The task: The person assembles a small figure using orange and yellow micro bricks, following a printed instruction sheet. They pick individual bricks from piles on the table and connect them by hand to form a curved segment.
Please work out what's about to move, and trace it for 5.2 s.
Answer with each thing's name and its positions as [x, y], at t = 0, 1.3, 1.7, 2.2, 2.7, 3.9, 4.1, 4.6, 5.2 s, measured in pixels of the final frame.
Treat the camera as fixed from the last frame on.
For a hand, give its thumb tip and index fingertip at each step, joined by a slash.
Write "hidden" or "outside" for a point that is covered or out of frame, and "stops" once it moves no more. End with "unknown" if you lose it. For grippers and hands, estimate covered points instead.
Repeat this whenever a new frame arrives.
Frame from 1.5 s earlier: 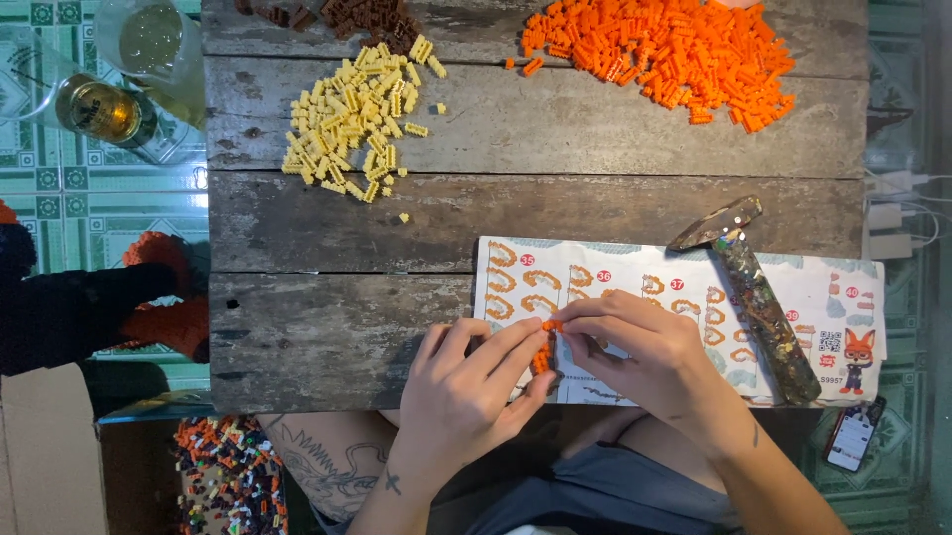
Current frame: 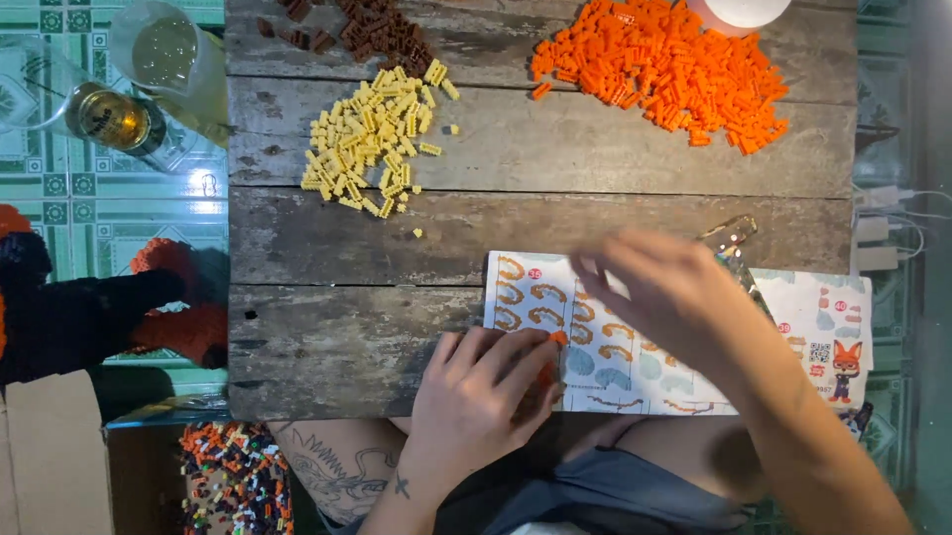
small orange brick: hidden hidden hidden hidden hidden [597, 330] [593, 337] [582, 345] [561, 326]
right hand: [587, 272]/[589, 268] [579, 355]/[584, 346] [583, 363]/[584, 350] [583, 372]/[574, 350] [637, 173]/[632, 152] [603, 346]/[603, 326] [604, 347]/[605, 334] [599, 364]/[590, 342] [580, 341]/[579, 326]

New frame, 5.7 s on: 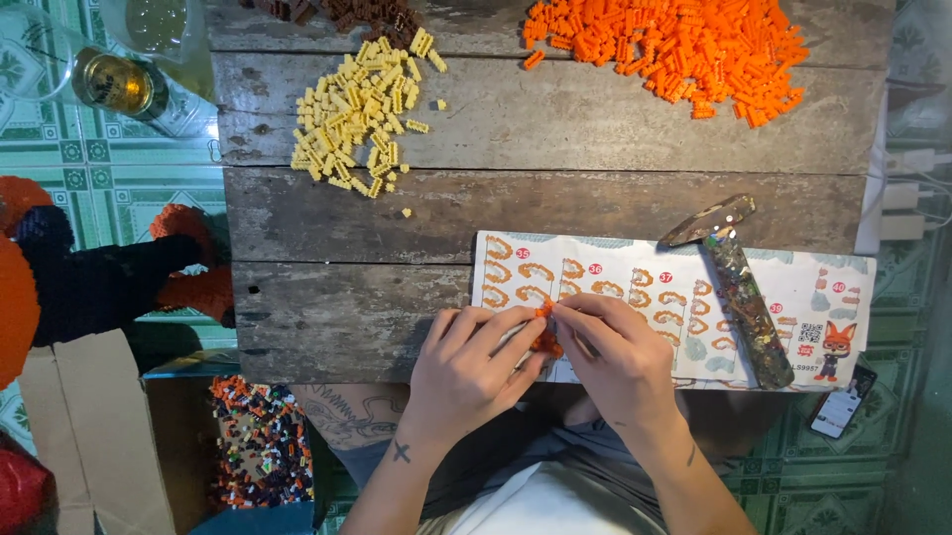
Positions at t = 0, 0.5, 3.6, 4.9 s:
curved orange brick segment: [544, 334] [543, 336] [531, 321] [525, 315]
right hand: [563, 324]/[560, 311] [563, 329]/[559, 314] [609, 282]/[604, 275] [567, 325]/[573, 319]

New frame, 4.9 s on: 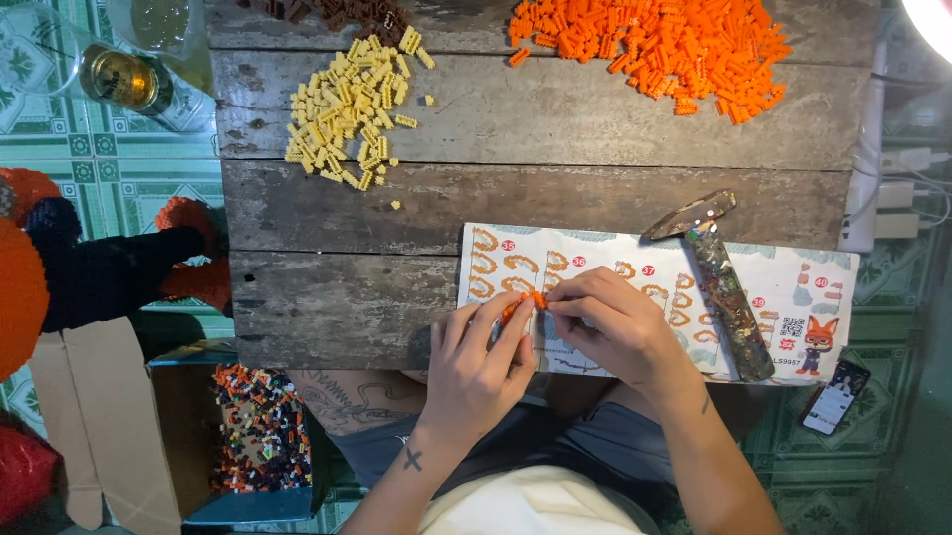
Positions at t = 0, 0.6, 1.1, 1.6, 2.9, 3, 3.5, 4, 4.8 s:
left hand: [521, 340]/[528, 299] [521, 342]/[531, 296] [522, 345]/[531, 300] [539, 338]/[525, 297] [598, 111]/[605, 108] [580, 129]/[587, 128] [561, 133]/[575, 130] [566, 129]/[569, 126] [563, 133]/[561, 133]
right hand: [556, 321]/[560, 315] [556, 321]/[557, 310] [555, 330]/[554, 318] [684, 119]/[696, 95] [701, 200]/[699, 194] [676, 192]/[674, 186] [606, 141]/[599, 127] [594, 143]/[597, 141] [593, 155]/[594, 151]

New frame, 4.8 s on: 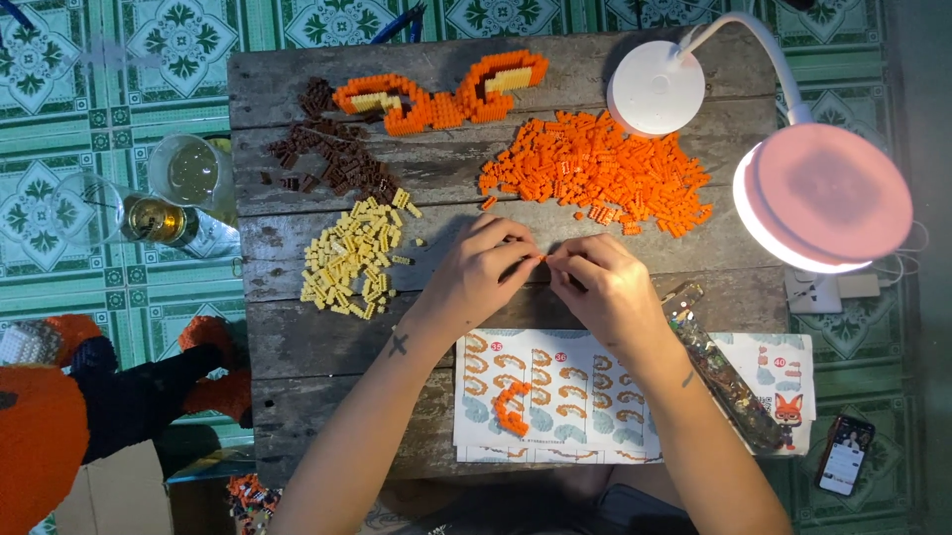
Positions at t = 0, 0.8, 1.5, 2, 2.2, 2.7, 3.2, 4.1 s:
right hand: [561, 271]/[561, 269] [558, 274]/[558, 267] [584, 261]/[583, 253] [582, 270]/[578, 260] [579, 270]/[579, 262] [571, 268]/[572, 265] [569, 273]/[570, 265] [558, 269]/[565, 261]

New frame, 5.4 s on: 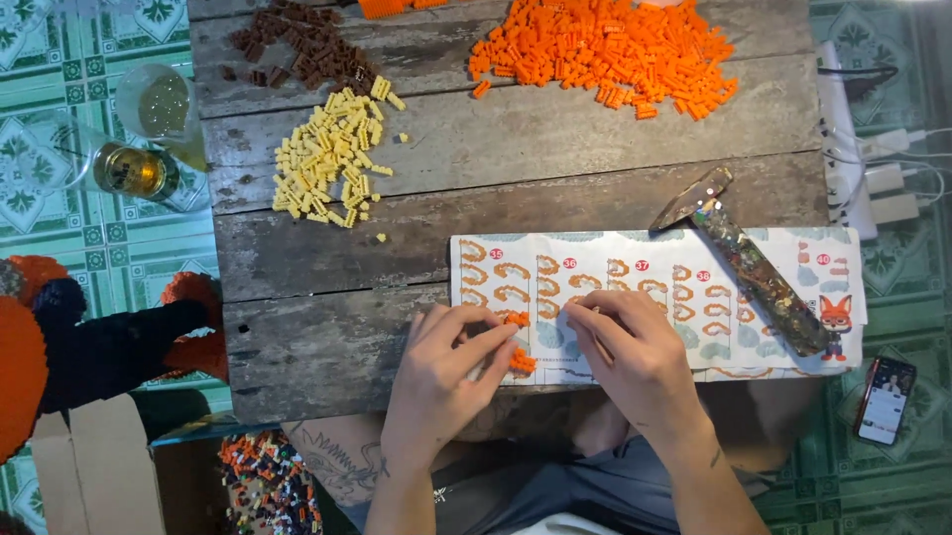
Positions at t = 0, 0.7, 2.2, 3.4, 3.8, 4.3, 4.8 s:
curved orange brick segment: [515, 340] [517, 335] [521, 327] [526, 325] [533, 323] stops
paint-speckled hammer: [745, 262] [745, 262] [764, 229] stops
short orange brick strip: hidden [533, 314] [554, 316] stops
left hand: [508, 352]/[515, 328] [514, 344]/[518, 320] [509, 347]/[527, 307] [506, 343]/[516, 307] [527, 357]/[533, 319] [533, 351]/[539, 309] [532, 353]/[539, 308]
right hand: [576, 327]/[570, 312] [549, 332]/[544, 320] [727, 214]/[734, 177] [597, 342]/[591, 324] [592, 337]/[585, 314] [575, 351]/[576, 337] [577, 347]/[573, 330]

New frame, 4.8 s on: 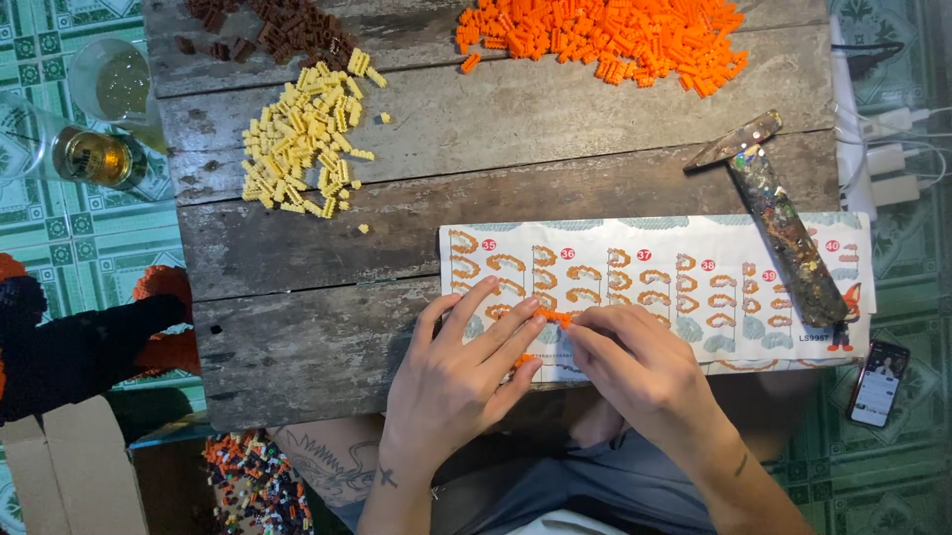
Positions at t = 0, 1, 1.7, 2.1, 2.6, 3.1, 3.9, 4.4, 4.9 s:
curved orange brick segment: [535, 325] [542, 313] [526, 344] [538, 345] [546, 352] [548, 350] [553, 347] [549, 342] [555, 330]
short orange brick strip: [555, 317] [552, 313] [535, 314] [541, 306] [541, 309] hidden hidden hidden hidden
small orange brick: [565, 322] [567, 318] [544, 308] [547, 302] [547, 305] hidden hidden hidden hidden
small orange brick: hidden hidden [608, 153] [590, 201] [570, 256] [552, 305] [550, 303] [572, 315] [577, 319]
left hand: [531, 357]/[538, 310] [528, 328]/[525, 307] [518, 337]/[521, 316] [527, 334]/[536, 306] [531, 334]/[539, 315] [535, 336]/[540, 313] [533, 335]/[539, 311] [532, 335]/[542, 305] [541, 326]/[554, 303]
right hand: [578, 350]/[574, 333] [640, 175]/[637, 164] [610, 164]/[608, 153] [593, 320]/[584, 298] [588, 320]/[579, 298] [569, 323]/[563, 310] [565, 327]/[556, 303] [571, 114]/[579, 112] [569, 30]/[566, 7]

